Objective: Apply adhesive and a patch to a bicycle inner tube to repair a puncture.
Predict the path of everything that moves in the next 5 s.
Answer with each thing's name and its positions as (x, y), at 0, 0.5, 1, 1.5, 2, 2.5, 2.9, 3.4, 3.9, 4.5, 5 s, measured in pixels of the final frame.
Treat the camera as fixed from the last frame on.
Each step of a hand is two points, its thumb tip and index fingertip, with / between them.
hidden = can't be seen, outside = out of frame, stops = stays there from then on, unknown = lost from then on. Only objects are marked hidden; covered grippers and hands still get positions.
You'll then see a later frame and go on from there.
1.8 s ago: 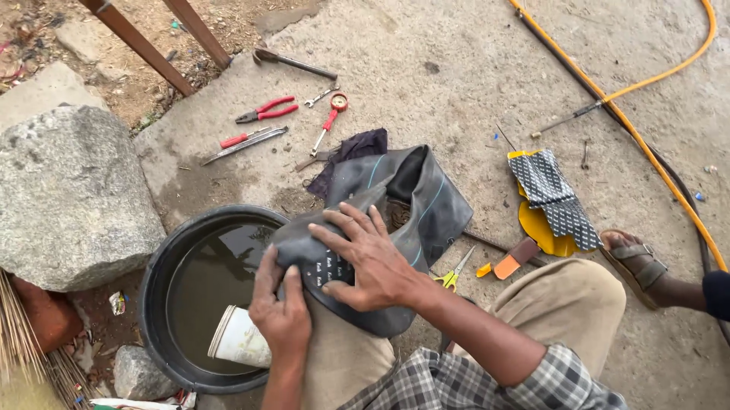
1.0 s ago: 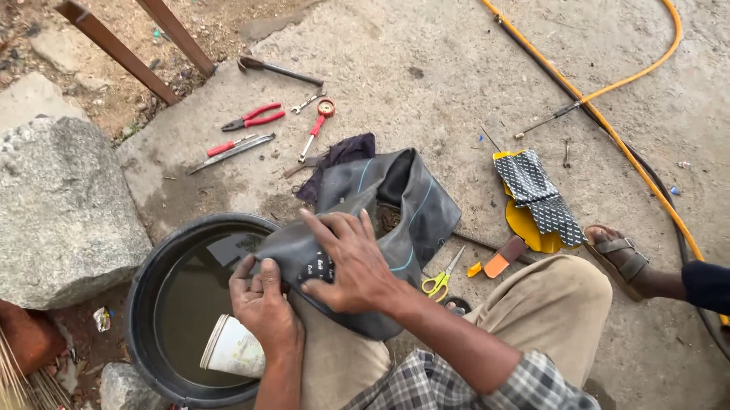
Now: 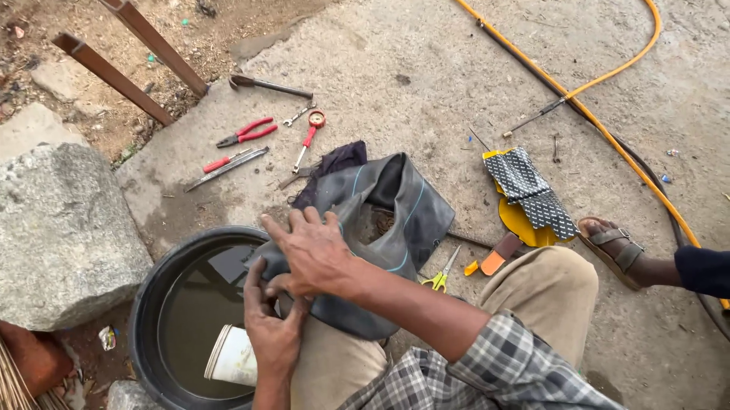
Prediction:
black rubber inner tube: (367, 241) (367, 244) (364, 247) (368, 245) (368, 248) (368, 238) (367, 241) (365, 238) (336, 251) (343, 256) (365, 248)
left hand: (312, 297)/(265, 263) (306, 293)/(265, 261) (300, 289)/(266, 265) (290, 286)/(267, 265) (295, 282)/(267, 270) (287, 286)/(264, 267) (298, 273)/(266, 263) (309, 266)/(266, 261) (322, 310)/(266, 265) (330, 325)/(272, 280) (339, 330)/(281, 284)
right hand: (273, 294)/(266, 214) (284, 290)/(283, 226) (288, 286)/(282, 224) (303, 263)/(287, 224) (301, 271)/(293, 235) (321, 266)/(317, 226) (321, 270)/(323, 226) (332, 276)/(347, 227) (316, 285)/(311, 214) (319, 316)/(277, 253) (327, 322)/(280, 259)

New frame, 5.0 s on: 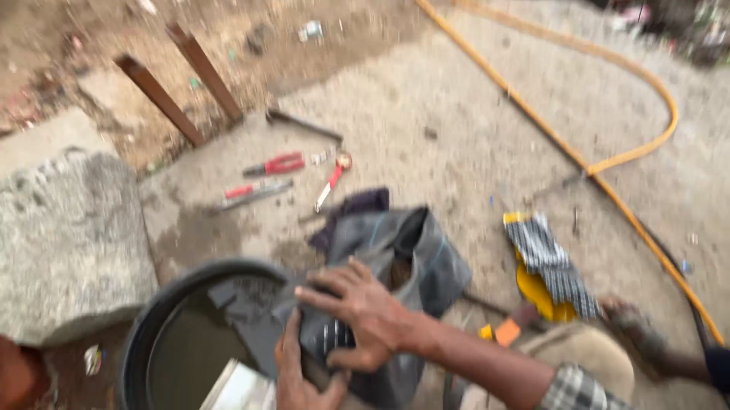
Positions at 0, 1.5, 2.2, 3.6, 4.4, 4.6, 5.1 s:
black rubber inner tube: (382, 290) (360, 292) (346, 296) (365, 289) (354, 295) (349, 295) (355, 294)
left hand: (345, 376)/(289, 319) (356, 357)/(288, 301) (320, 322)/(295, 302) (311, 312)/(298, 300) (289, 315)/(289, 298) (288, 315)/(289, 298) (331, 331)/(303, 301)
right hand: (340, 367)/(299, 294) (309, 328)/(300, 261) (324, 313)/(316, 261) (346, 327)/(332, 258) (334, 339)/(328, 266) (323, 329)/(325, 256) (344, 301)/(343, 247)

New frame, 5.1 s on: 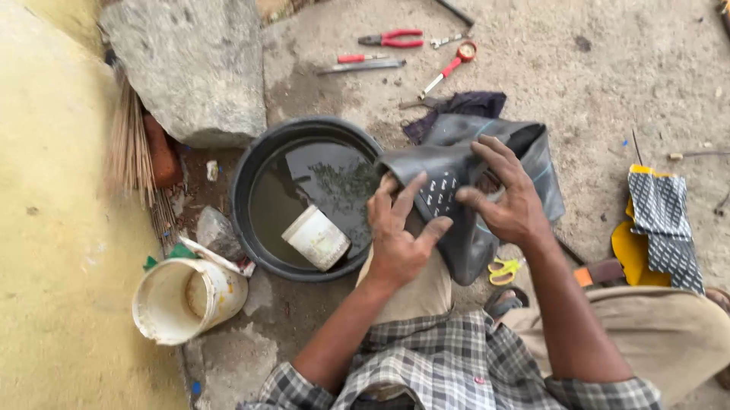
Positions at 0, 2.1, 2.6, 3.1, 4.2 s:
black rubber inner tube: (472, 188) (680, 67) (706, 99) (648, 72) (648, 114)
right hand: (455, 191)/(475, 137) (575, 212)/(581, 202) (660, 164)/(669, 146) (586, 155)/(593, 135) unknown

